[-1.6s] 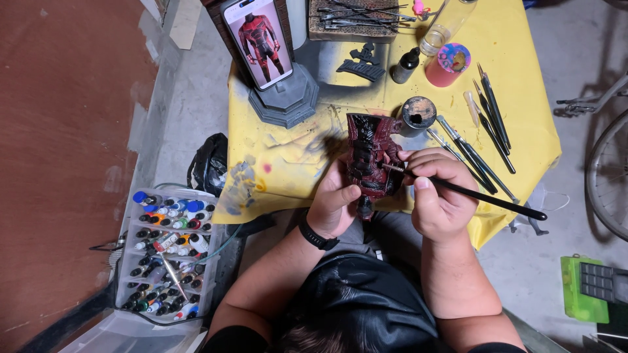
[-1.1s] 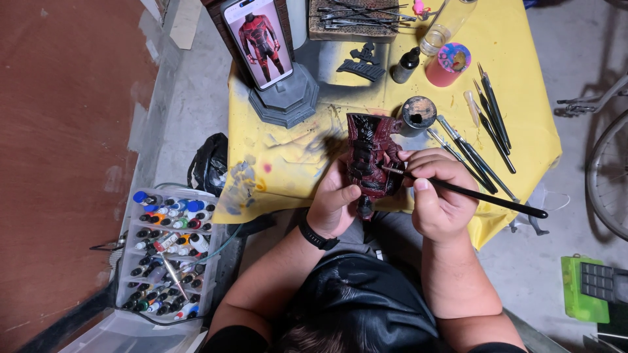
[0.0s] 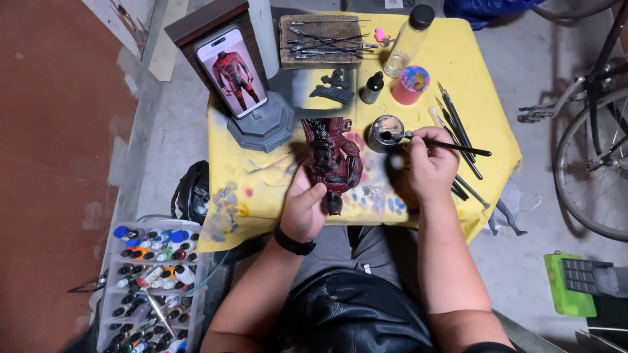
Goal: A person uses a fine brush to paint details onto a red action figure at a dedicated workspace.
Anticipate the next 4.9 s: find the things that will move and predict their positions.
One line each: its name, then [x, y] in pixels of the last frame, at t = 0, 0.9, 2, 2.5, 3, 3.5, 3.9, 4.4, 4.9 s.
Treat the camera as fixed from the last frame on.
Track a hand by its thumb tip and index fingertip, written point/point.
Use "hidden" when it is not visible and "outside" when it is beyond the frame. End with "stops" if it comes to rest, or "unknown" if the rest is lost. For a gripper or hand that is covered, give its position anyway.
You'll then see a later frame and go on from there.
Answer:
long black fine paintbrush: [442, 144] [412, 195] [385, 208] stops
right hand: [417, 139]/[415, 136] [378, 179]/[377, 175] [354, 186]/[350, 178] stops

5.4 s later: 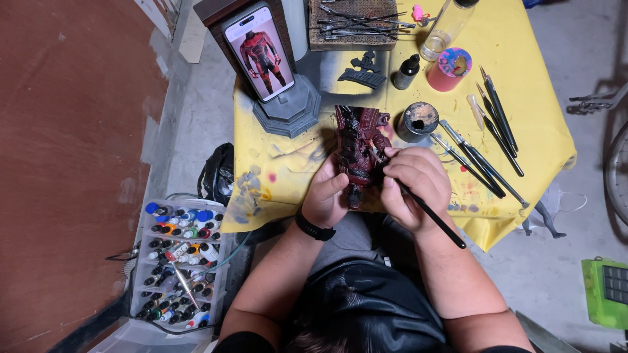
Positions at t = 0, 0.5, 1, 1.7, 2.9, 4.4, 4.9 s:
long black fine paintbrush: [419, 201] [492, 163] [476, 139] [455, 189] [438, 195] [496, 153] [477, 139]
right hand: [385, 178]/[383, 170] [460, 141]/[460, 139] [447, 133]/[445, 129] [416, 169]/[416, 165] [397, 171]/[397, 167] [460, 135]/[458, 136] [447, 134]/[445, 130]

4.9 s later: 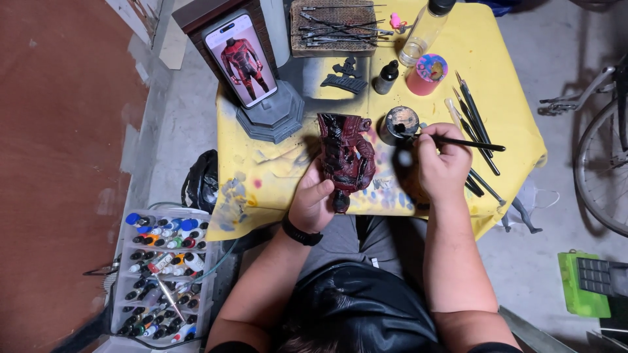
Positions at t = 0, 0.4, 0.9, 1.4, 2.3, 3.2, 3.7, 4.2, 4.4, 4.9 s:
long black fine paintbrush: [455, 141] [471, 167] [420, 204] [415, 203] [412, 202] [417, 202] [416, 203] [415, 203] [416, 203] [459, 171]
right hand: [426, 136]/[424, 133] [435, 148]/[434, 147] [384, 186]/[384, 181] [379, 185]/[379, 181] [378, 183]/[377, 179] [379, 183]/[379, 179] [380, 185]/[378, 180] [379, 183]/[379, 178] [378, 184]/[376, 181] [425, 148]/[423, 146]

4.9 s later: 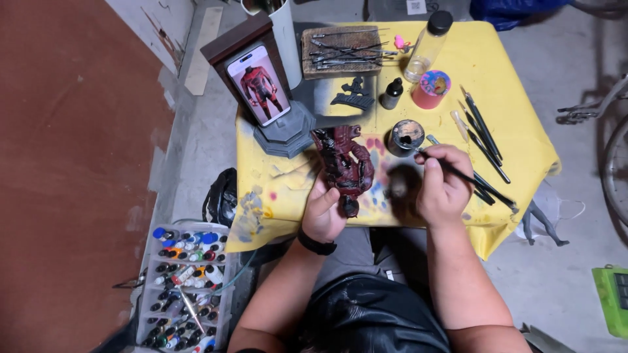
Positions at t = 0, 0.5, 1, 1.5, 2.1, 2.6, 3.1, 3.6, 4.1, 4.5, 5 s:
long black fine paintbrush: [465, 177] [451, 151] [459, 185] [405, 201] [398, 201] [398, 200] [405, 201] [399, 200] [401, 199] stops
right hand: [431, 157]/[429, 155] [432, 145]/[429, 142] [422, 170]/[420, 168] [371, 184]/[371, 182] [367, 183]/[366, 179] [369, 183]/[369, 178] [373, 182]/[372, 179] [369, 183]/[368, 179] [371, 181]/[370, 179] stops

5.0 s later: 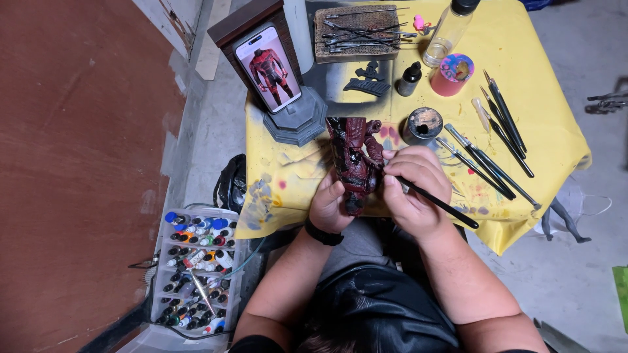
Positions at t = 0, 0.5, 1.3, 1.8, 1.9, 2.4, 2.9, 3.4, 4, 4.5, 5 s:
dark red action figure: [353, 162] [354, 163] [354, 163] [354, 162] [354, 164] [351, 166] [352, 165] [358, 159] [364, 159] stops
long black fine paintbrush: [421, 191] [427, 194] [425, 195] [428, 195] [438, 200] [422, 220] [437, 205] [452, 172] [447, 170] [444, 171] [450, 170]
left hand: [344, 181]/[352, 149] [345, 182]/[353, 152] [344, 182]/[352, 150] [345, 184]/[351, 153] [344, 184]/[350, 153] [339, 183]/[351, 154] [340, 183]/[349, 155] [352, 181]/[350, 147] [360, 180]/[346, 149] stops
right hand: [387, 170]/[387, 171] [390, 172]/[390, 172] [388, 175]/[388, 174] [390, 176]/[391, 175] [398, 179]/[397, 176] [383, 195]/[383, 192] [395, 184]/[394, 181] [414, 165]/[411, 164] [414, 161]/[413, 159] [412, 161]/[411, 161] [418, 163]/[418, 161]

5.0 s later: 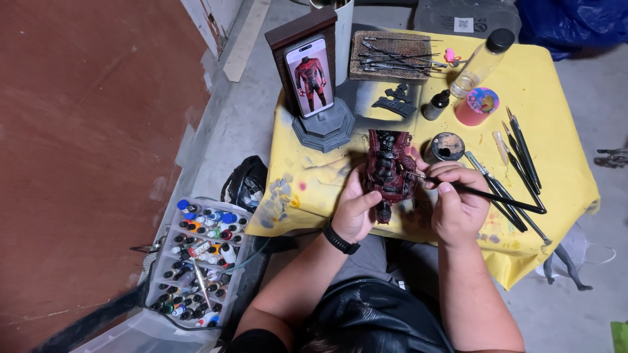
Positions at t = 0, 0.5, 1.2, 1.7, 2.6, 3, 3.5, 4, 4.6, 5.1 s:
dark red action figure: [390, 171] [390, 170] [382, 166] [383, 160] [389, 166] [396, 174] [399, 179] [399, 183] stops
long black fine paintbrush: [473, 192] [479, 192] [529, 187] [501, 176] [487, 196] [485, 217] [487, 227] [479, 241] [474, 243] [470, 236]
left hand: [383, 192]/[372, 161] [382, 193]/[374, 162] [376, 185]/[369, 156] [377, 179]/[365, 151] [378, 182]/[375, 157] [383, 186]/[394, 163] [376, 193]/[396, 167] [375, 194]/[398, 171] [374, 199]/[394, 171] [375, 200]/[387, 174]
right hand: [442, 181]/[442, 180] [444, 181]/[446, 179] [505, 173]/[506, 171] [480, 166]/[478, 162] [464, 188]/[466, 183] [454, 204]/[459, 198] [451, 210]/[455, 205] [442, 216]/[444, 212] [438, 217]/[439, 213] [435, 211]/[436, 207]

